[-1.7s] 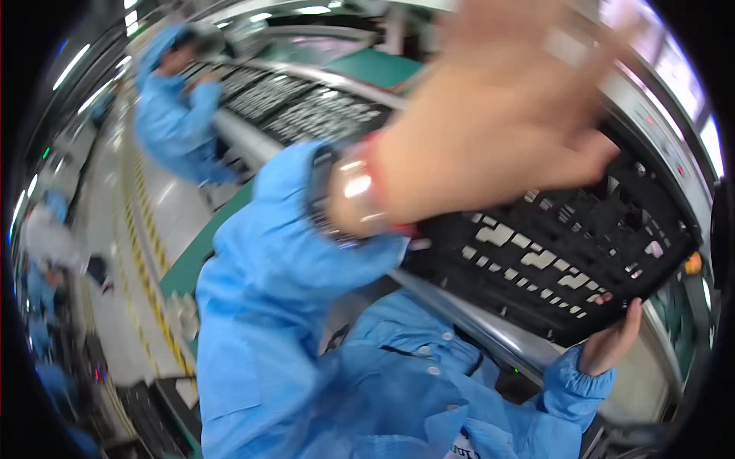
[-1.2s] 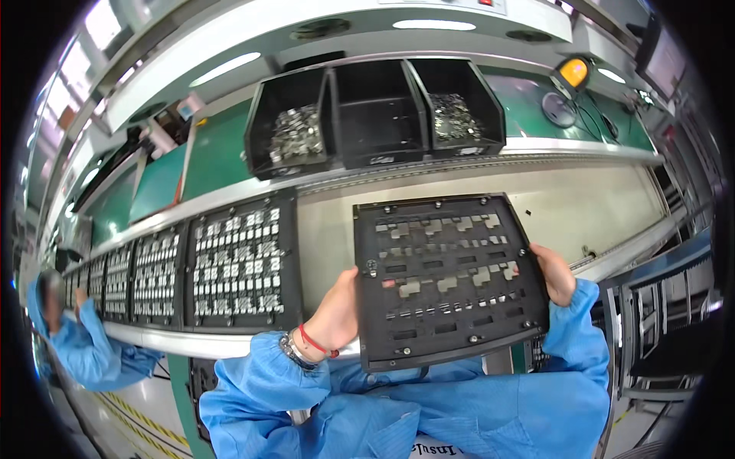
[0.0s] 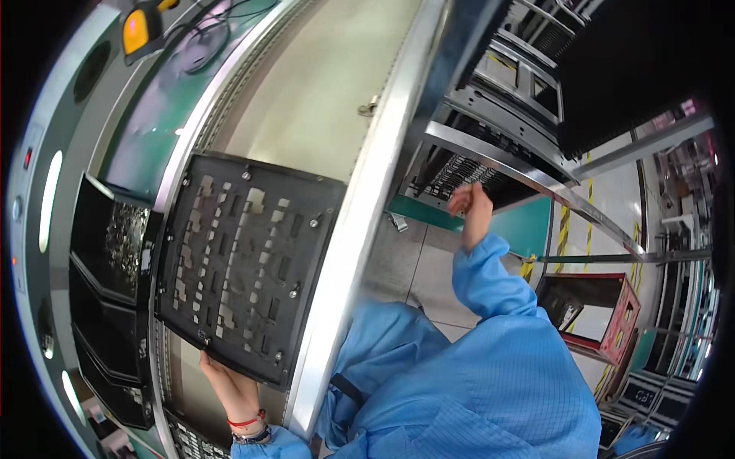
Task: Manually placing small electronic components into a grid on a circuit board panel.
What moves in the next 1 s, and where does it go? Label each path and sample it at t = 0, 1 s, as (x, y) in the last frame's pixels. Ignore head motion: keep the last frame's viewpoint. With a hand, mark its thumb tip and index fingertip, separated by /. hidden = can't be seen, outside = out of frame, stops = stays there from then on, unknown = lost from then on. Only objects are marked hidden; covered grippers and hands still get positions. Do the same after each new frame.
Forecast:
black and white circuit board panel: (457, 178) (484, 201)
left hand: (202, 350)/(216, 326) (216, 388)/(218, 361)
right hand: (479, 183)/(454, 194) (479, 241)/(477, 236)

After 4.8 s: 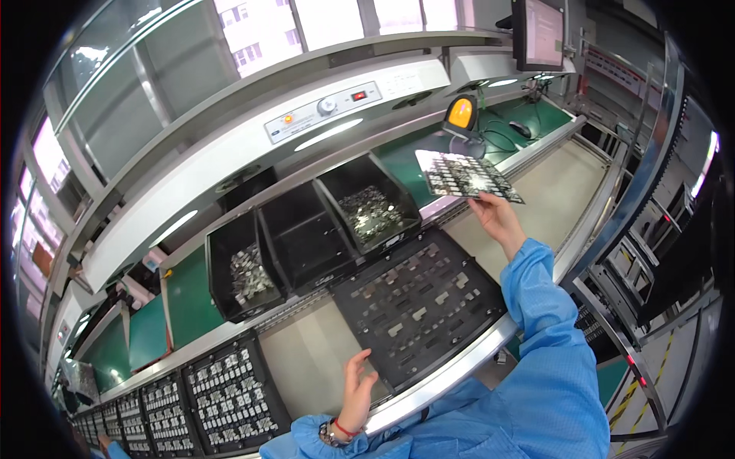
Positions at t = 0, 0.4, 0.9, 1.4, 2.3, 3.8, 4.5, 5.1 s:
black and white circuit board panel: (466, 177) (459, 180) (453, 183) (458, 183) (463, 192) stops
left hand: (374, 376)/(369, 352) (368, 381)/(367, 358) (364, 379)/(363, 358) (363, 380)/(362, 361) (363, 373)/(362, 356) (357, 380)/(352, 364) stops
right hand: (482, 193)/(478, 187) (478, 197)/(473, 192) (473, 208)/(466, 204) (479, 208)/(475, 204) (485, 212)/(481, 206) stops

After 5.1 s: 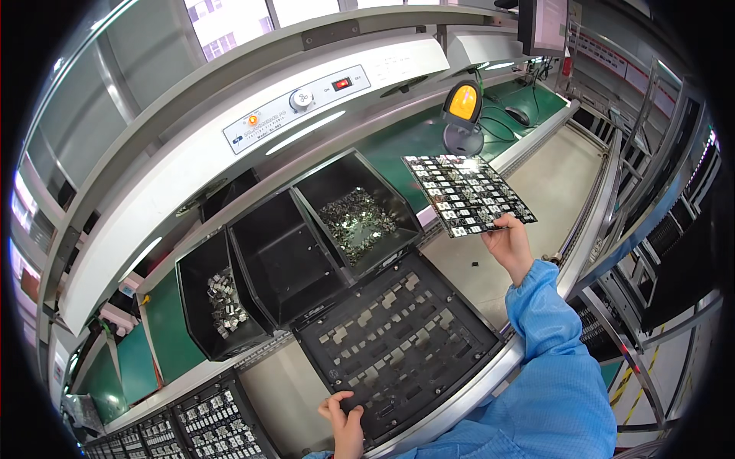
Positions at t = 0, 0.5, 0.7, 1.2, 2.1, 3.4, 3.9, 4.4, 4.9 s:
black carrier tray: (396, 344) (396, 344) (396, 344) (396, 344) (396, 344) (396, 344) (396, 344) (396, 344) (377, 352)
black and white circuit board panel: (466, 194) (456, 199) (454, 200) (452, 199) (441, 335) (398, 339) stops
left hand: (359, 410)/(352, 395) (359, 410)/(352, 395) (359, 410)/(351, 395) (359, 409)/(351, 394) (354, 394)/(367, 376) (402, 416)/(384, 385) (392, 413)/(383, 386) (327, 343)/(310, 322) (331, 336)/(326, 315)
right hand: (496, 222)/(490, 211) (491, 227)/(476, 212) (491, 225)/(480, 214) (494, 227)/(477, 210) (505, 314)/(469, 299) (460, 367)/(434, 349) (450, 374)/(441, 357) (493, 345)/(477, 331) (407, 306)/(390, 295)

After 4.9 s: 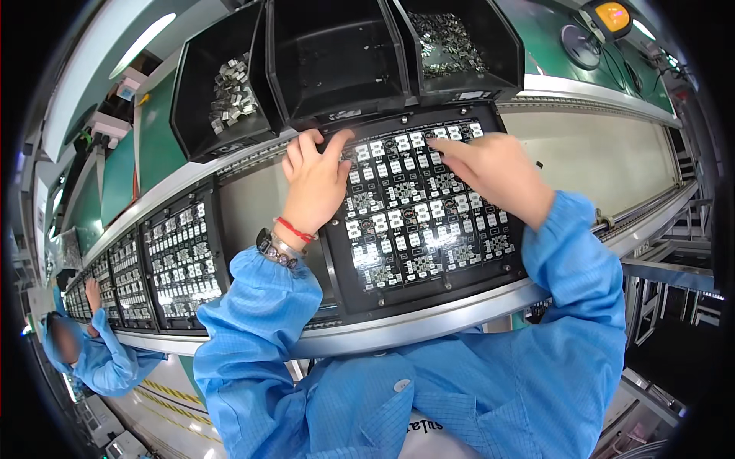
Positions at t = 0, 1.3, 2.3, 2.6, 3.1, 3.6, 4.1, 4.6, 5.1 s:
small metal component: hidden hidden hidden (384, 77) (375, 87) (366, 153) hidden hidden hidden
tiny black component: hidden hidden hidden hidden hidden (324, 105) (347, 151) (358, 152) (360, 155)
left hand: (343, 165)/(348, 136) (339, 241)/(337, 187) (310, 212)/(336, 201) (316, 76)/(320, 69) (325, 82)/(326, 75) (315, 113)/(321, 102) (340, 163)/(350, 144) (355, 154)/(358, 145) (353, 158)/(360, 148)
right hand: (453, 166)/(439, 143) (469, 116)/(472, 110) (405, 79)/(409, 66) (389, 78)/(384, 75) (388, 94)/(382, 89) (376, 157)/(370, 150) (394, 96)/(391, 80) (418, 73)/(410, 62) (417, 71)/(410, 66)

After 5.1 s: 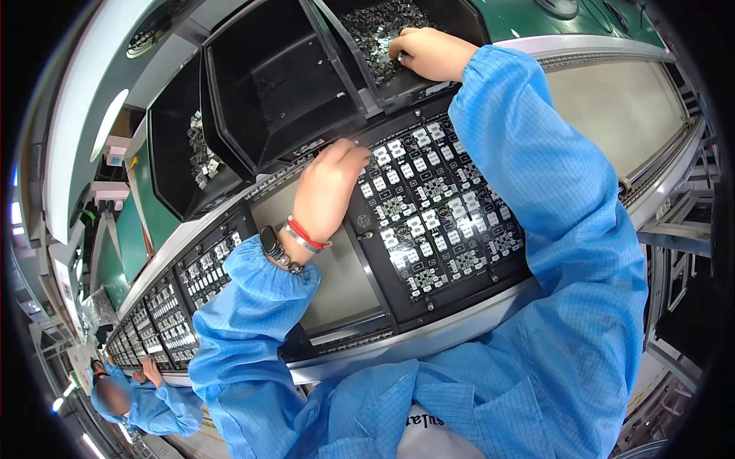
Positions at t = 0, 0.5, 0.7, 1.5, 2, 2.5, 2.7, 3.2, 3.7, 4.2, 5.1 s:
small metal component: hidden (395, 63) (404, 59) (385, 222) (393, 230) hidden hidden hidden hidden hidden hidden
tiny black component: hidden hidden hidden hidden (340, 222) (379, 229) (388, 226) (391, 231) hidden hidden hidden
small metal component: hidden hidden hidden hidden hidden hidden hidden hidden hidden (433, 22) (393, 142)
left hand: (360, 168)/(365, 156) (355, 179)/(367, 159) (334, 133)/(342, 105) (294, 43)/(292, 43) (324, 234)/(339, 215) (369, 243)/(374, 226) (383, 236)/(384, 222) (382, 241)/(386, 229) (361, 246)/(386, 203) (302, 88)/(304, 83) (317, 139)/(318, 121)
right hand: (401, 60)/(392, 57) (405, 62)/(399, 59) (410, 54)/(407, 53) (407, 219)/(389, 217) (407, 232)/(395, 224) (406, 206)/(387, 187) (419, 64)/(405, 49) (420, 34)/(409, 23) (417, 52)/(410, 46) (444, 22)/(436, 17) (396, 143)/(395, 133)

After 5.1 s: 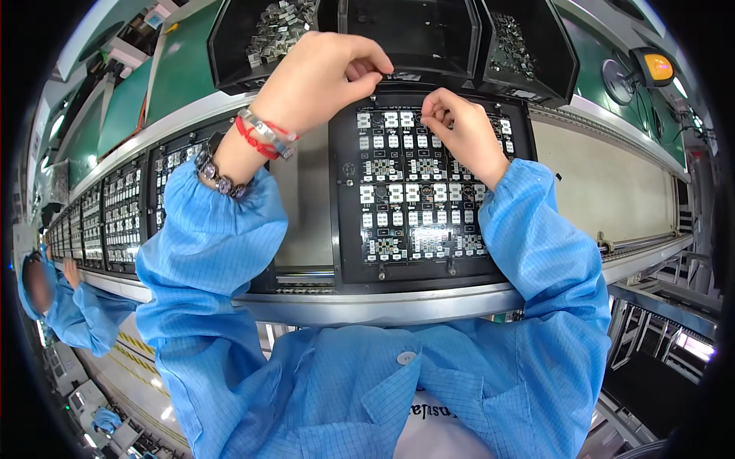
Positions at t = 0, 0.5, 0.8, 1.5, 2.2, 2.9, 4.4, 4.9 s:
tiny black component: (387, 76) (394, 86) (402, 99) (414, 117) (414, 124) hidden hidden hidden
small metal component: hidden hidden hidden hidden (501, 52) (549, 38) hidden hidden
left hand: (376, 77)/(384, 65) (379, 89)/(395, 77) (389, 102)/(403, 93) (406, 118)/(417, 111) (404, 117)/(415, 116) (412, 25)/(407, 17) (404, 192)/(414, 178) (400, 197)/(410, 185)
right hand: (424, 121)/(428, 113) (423, 121)/(427, 114) (477, 72)/(477, 58) (502, 64)/(500, 61) (509, 57)/(506, 52) (552, 40)/(548, 31) (564, 66)/(566, 53) (545, 46)/(546, 39)

